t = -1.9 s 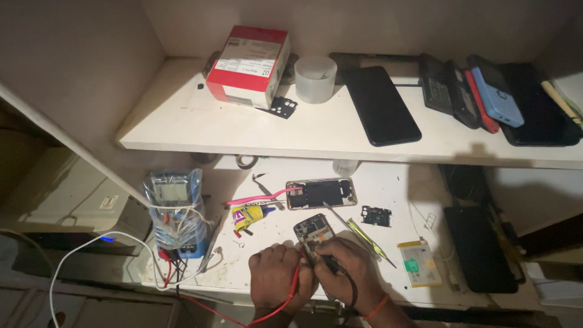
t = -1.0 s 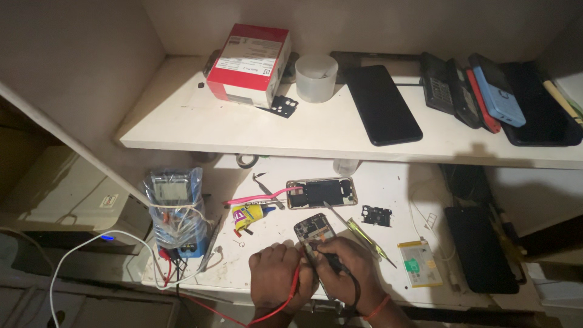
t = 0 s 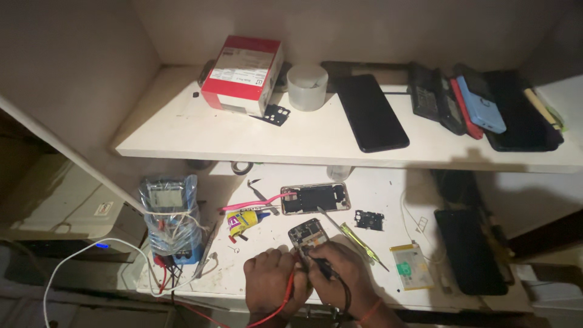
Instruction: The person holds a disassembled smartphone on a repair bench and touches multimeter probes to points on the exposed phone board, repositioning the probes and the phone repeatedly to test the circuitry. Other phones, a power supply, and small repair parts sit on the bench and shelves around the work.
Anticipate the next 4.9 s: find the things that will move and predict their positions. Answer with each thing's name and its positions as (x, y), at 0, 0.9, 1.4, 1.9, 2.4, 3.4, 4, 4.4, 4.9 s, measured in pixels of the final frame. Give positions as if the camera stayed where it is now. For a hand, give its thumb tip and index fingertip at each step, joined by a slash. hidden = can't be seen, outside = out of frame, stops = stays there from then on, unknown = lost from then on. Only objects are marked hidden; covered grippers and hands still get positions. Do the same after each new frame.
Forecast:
red multimeter probe: (291, 282) (290, 283) (290, 281) (284, 270) (284, 266) (286, 267) (285, 267) (287, 273) (290, 270)
black multimeter probe: (322, 266) (322, 267) (321, 268) hidden hidden hidden hidden (334, 255) (353, 247)
left hand: (302, 272)/(292, 265) (301, 270)/(294, 260) (301, 270)/(296, 253) (296, 265)/(291, 256) (293, 258)/(291, 240) (298, 261)/(294, 244) (293, 263)/(288, 244) (297, 262)/(290, 255) (299, 262)/(289, 255)
right hand: (314, 266)/(314, 256) (315, 266)/(315, 257) (314, 267)/(313, 258) (308, 270)/(301, 252) (305, 272)/(301, 252) (306, 270)/(298, 250) (306, 271)/(300, 254) (326, 250)/(321, 243) (346, 245)/(339, 240)

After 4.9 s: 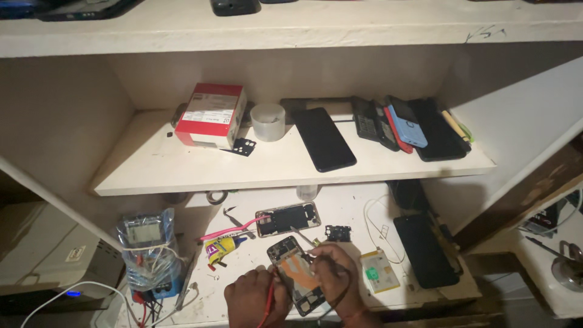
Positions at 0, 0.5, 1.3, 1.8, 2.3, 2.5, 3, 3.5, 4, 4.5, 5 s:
black multimeter probe: (328, 261) (305, 271) (302, 274) (302, 275) (302, 275) (302, 274) (298, 277) (298, 280) (297, 283) (298, 279) (313, 269)
left hand: (279, 283)/(269, 277) (279, 287)/(271, 274) (278, 287)/(271, 277) (277, 285)/(272, 276) (277, 287)/(271, 279) (277, 285)/(271, 276) (274, 272)/(267, 266) (283, 257)/(279, 260) (278, 281)/(270, 278) stops
right hand: (321, 260)/(314, 256) (296, 272)/(295, 261) (292, 274)/(293, 265) (292, 276)/(292, 265) (293, 275)/(292, 266) (292, 275)/(292, 266) (291, 273)/(291, 265) (298, 270)/(292, 260) (297, 278)/(294, 265) (299, 278)/(295, 264) (306, 264)/(306, 251)

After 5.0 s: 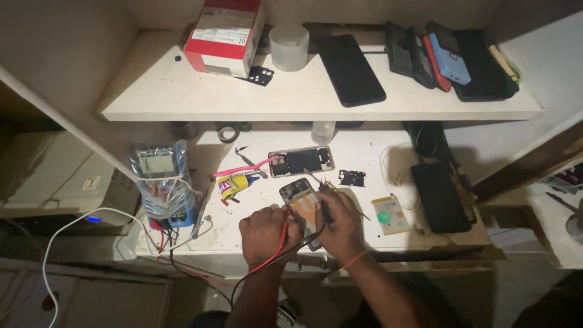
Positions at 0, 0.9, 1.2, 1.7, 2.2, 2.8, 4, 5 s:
black multimeter probe: (324, 210) (330, 201) (343, 194) (335, 200) (326, 207) stops
right hand: (318, 205)/(318, 192) (320, 201)/(322, 192) (337, 194)/(332, 190) (326, 200)/(324, 193) (318, 207)/(315, 200) (316, 206)/(315, 199) stops

